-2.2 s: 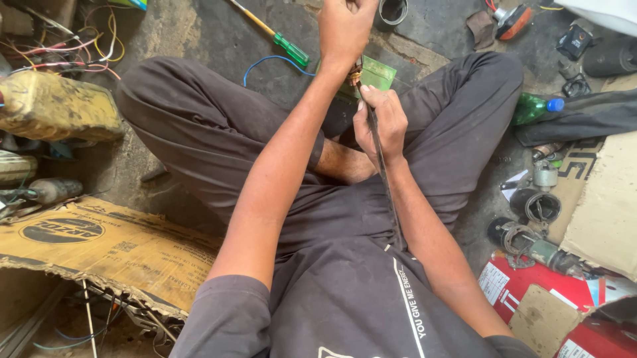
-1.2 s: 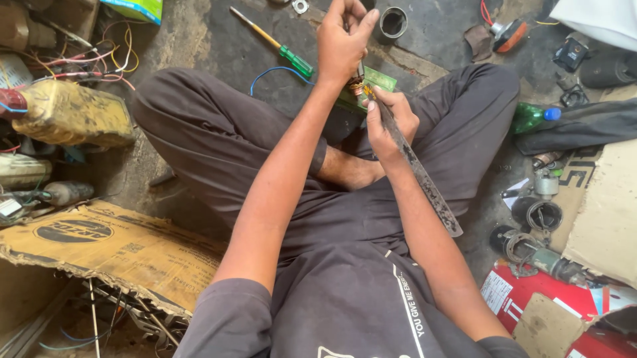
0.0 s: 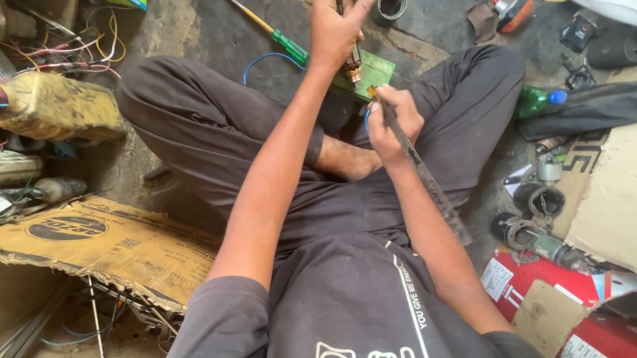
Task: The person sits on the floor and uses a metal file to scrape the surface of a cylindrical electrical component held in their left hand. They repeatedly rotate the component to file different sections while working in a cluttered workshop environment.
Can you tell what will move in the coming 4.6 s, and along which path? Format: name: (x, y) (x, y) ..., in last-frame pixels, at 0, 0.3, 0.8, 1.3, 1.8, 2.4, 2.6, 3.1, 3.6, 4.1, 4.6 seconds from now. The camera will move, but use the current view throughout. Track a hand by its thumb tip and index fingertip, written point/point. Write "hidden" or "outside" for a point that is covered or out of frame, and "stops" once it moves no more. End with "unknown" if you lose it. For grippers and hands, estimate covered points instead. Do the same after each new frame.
long flat metal file blade: (418, 164) (416, 150) (411, 148) (395, 155) (409, 173) (409, 147) (409, 147) (407, 149) (390, 159) (418, 161) (413, 146)
left hand: outside/(355, 10) outside/(355, 9) (377, 2)/(354, 15) outside/(354, 13) outside/(355, 13) outside/(351, 26) outside/(350, 26) outside/(351, 26) outside/(356, 19) outside/(352, 19) (376, 3)/(356, 10)
right hand: (378, 101)/(380, 90) (372, 88)/(377, 76) (368, 89)/(370, 76) (362, 93)/(361, 82) (370, 108)/(370, 99) (368, 88)/(372, 78) (368, 88)/(372, 77) (368, 89)/(370, 80) (365, 95)/(365, 85) (373, 104)/(374, 95) (366, 90)/(368, 77)

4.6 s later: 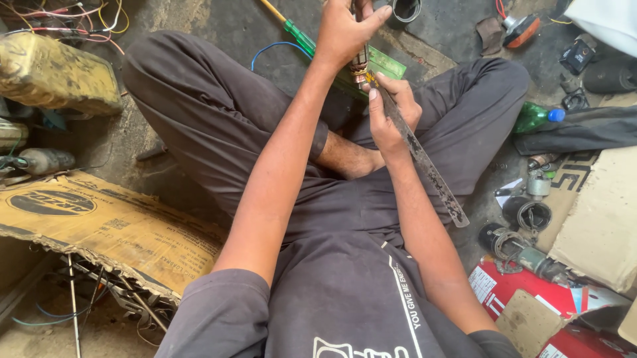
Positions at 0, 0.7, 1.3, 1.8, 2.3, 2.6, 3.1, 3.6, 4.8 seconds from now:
long flat metal file blade: (416, 150) (409, 155) (382, 142) (418, 148) (413, 148) (411, 163) (424, 146) (418, 148) (419, 160)
left hand: (393, 4)/(373, 9) outside/(357, 16) outside/(357, 16) outside/(365, 22) outside/(372, 24) outside/(373, 16) (394, 2)/(372, 18) (395, 8)/(375, 16) unknown
right hand: (375, 90)/(379, 78) (370, 91)/(374, 79) (368, 105)/(368, 94) (377, 87)/(381, 76) (375, 88)/(377, 77) (373, 102)/(370, 95) (380, 89)/(385, 74) (374, 88)/(377, 76) (376, 99)/(381, 87)

